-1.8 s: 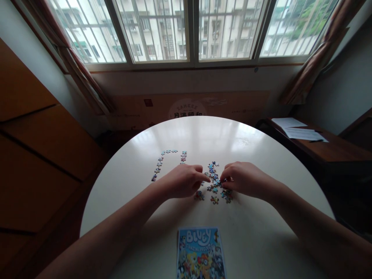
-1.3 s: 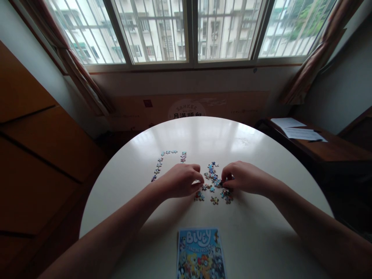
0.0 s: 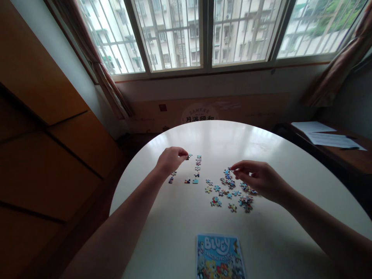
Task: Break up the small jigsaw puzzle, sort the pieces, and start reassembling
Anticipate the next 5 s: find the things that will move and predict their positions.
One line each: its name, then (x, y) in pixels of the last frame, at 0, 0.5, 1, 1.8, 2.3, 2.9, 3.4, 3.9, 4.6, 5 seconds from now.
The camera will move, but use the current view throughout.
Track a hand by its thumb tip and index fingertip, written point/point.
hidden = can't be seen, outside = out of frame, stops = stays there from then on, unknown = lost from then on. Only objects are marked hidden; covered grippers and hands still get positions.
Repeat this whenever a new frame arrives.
pale blue puzzle piece: hidden hidden (225, 188) (233, 185) (225, 175) (190, 164) (190, 164) (190, 164) (190, 161) (190, 160)
left hand: (186, 157)/(188, 157) (183, 157)/(184, 158) (194, 160)/(196, 161) (209, 168)/(212, 171) (223, 176)/(225, 175) (187, 159)/(192, 157) (183, 159)/(184, 159) (179, 153)/(182, 152) (189, 159)/(191, 161) (189, 158)/(190, 159)
right hand: (234, 175)/(230, 173) (233, 177)/(229, 177) (229, 192)/(224, 191) (234, 186)/(234, 188) (228, 178)/(227, 180) (232, 177)/(232, 178) stops

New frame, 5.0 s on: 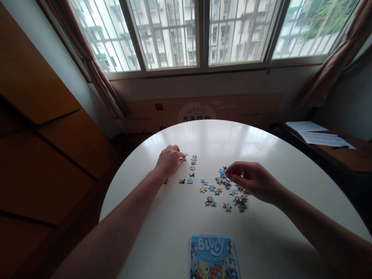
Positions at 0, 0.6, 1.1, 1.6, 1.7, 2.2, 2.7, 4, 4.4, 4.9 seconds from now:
left hand: (184, 158)/(185, 158) (189, 156)/(194, 156) (186, 153)/(190, 152) (182, 157)/(191, 155) (181, 157)/(191, 154) (180, 157)/(191, 159) (181, 158)/(194, 163) (189, 170)/(191, 170) (191, 175)/(194, 176) (188, 175)/(188, 175)

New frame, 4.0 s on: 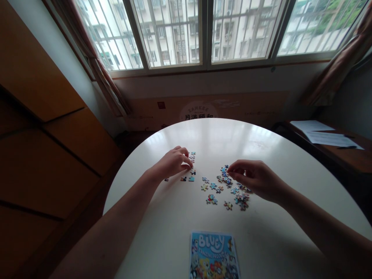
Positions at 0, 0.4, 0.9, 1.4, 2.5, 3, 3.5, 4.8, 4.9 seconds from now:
left hand: (190, 168)/(193, 168) (193, 173)/(195, 174) (189, 172)/(190, 172) (182, 179)/(175, 173) (205, 180)/(194, 178) (211, 186)/(196, 181) (209, 184)/(194, 179) (208, 181)/(193, 178) (208, 180)/(192, 177)
right hand: (229, 176)/(228, 177) (229, 176)/(228, 177) (230, 175)/(229, 176) (230, 174)/(229, 175) (241, 170)/(237, 170) (248, 202)/(239, 197) (247, 191)/(244, 193) (247, 194)/(243, 199) (244, 188)/(240, 192)

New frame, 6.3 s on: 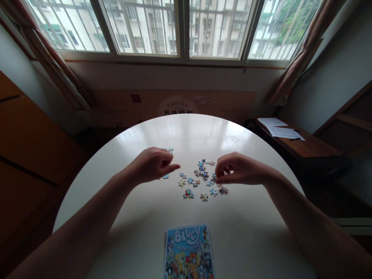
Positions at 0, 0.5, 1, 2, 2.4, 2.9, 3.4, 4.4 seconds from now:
reddish edge puzzle piece: (216, 180) (194, 173) (151, 159) (149, 178) stops
dark multicolored puzzle piece: (223, 190) (223, 190) (223, 190) (223, 190) (225, 191) (228, 196) stops
left hand: (179, 166)/(162, 169) (193, 175)/(193, 173) (152, 160)/(154, 159) (156, 170)/(151, 169) (157, 169)/(151, 168) (157, 169)/(150, 168) (158, 168)/(145, 167) (157, 168)/(143, 166)
right hand: (217, 185)/(218, 182) (195, 180)/(199, 179) (205, 166)/(206, 169) (230, 191)/(228, 189) (231, 192)/(226, 194) (236, 194)/(232, 196) (229, 177)/(226, 171) (235, 173)/(233, 170)

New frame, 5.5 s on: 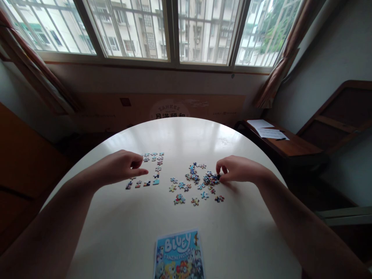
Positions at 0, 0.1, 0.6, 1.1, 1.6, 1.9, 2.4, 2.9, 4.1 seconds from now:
dark navy puzzle piece: (219, 177) (219, 177) (218, 175) (193, 188) (190, 178) (189, 178) (144, 160) (147, 167) (150, 165)
left hand: (146, 174)/(130, 173) (146, 174)/(130, 172) (147, 166)/(129, 168) (175, 178)/(168, 181) (189, 181)/(192, 178) (186, 181)/(195, 173) (142, 162)/(143, 161) (148, 168)/(147, 168) (150, 166)/(152, 167)
right hand: (223, 180)/(219, 176) (222, 180)/(219, 177) (221, 179)/(221, 177) (193, 194)/(197, 190) (190, 183)/(193, 179) (190, 182)/(196, 173) (201, 170)/(198, 167) (201, 171)/(197, 170) (211, 155)/(208, 154)

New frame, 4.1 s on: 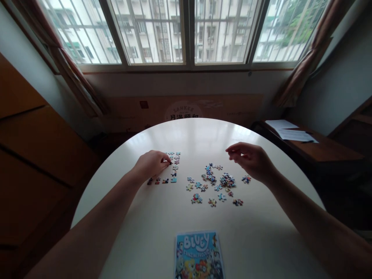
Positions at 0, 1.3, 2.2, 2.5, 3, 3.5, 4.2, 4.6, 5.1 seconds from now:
blue patterned puzzle piece: hidden hidden (216, 169) (215, 172) (216, 166) (203, 174) (164, 163) (163, 166) (163, 166)
left hand: (168, 163)/(170, 164) (199, 178)/(203, 177) (179, 152)/(181, 154) (164, 141)/(165, 142) (176, 152)/(179, 155) (200, 178)/(203, 176) (165, 163)/(163, 164) (164, 164)/(163, 165) (159, 156)/(157, 158)
right hand: (230, 155)/(226, 154) (226, 169)/(214, 172) (218, 171)/(214, 170) (218, 173)/(215, 174) (220, 169)/(219, 169) (208, 178)/(206, 174) (219, 169)/(216, 167) (220, 171)/(215, 170) (226, 161)/(222, 160)

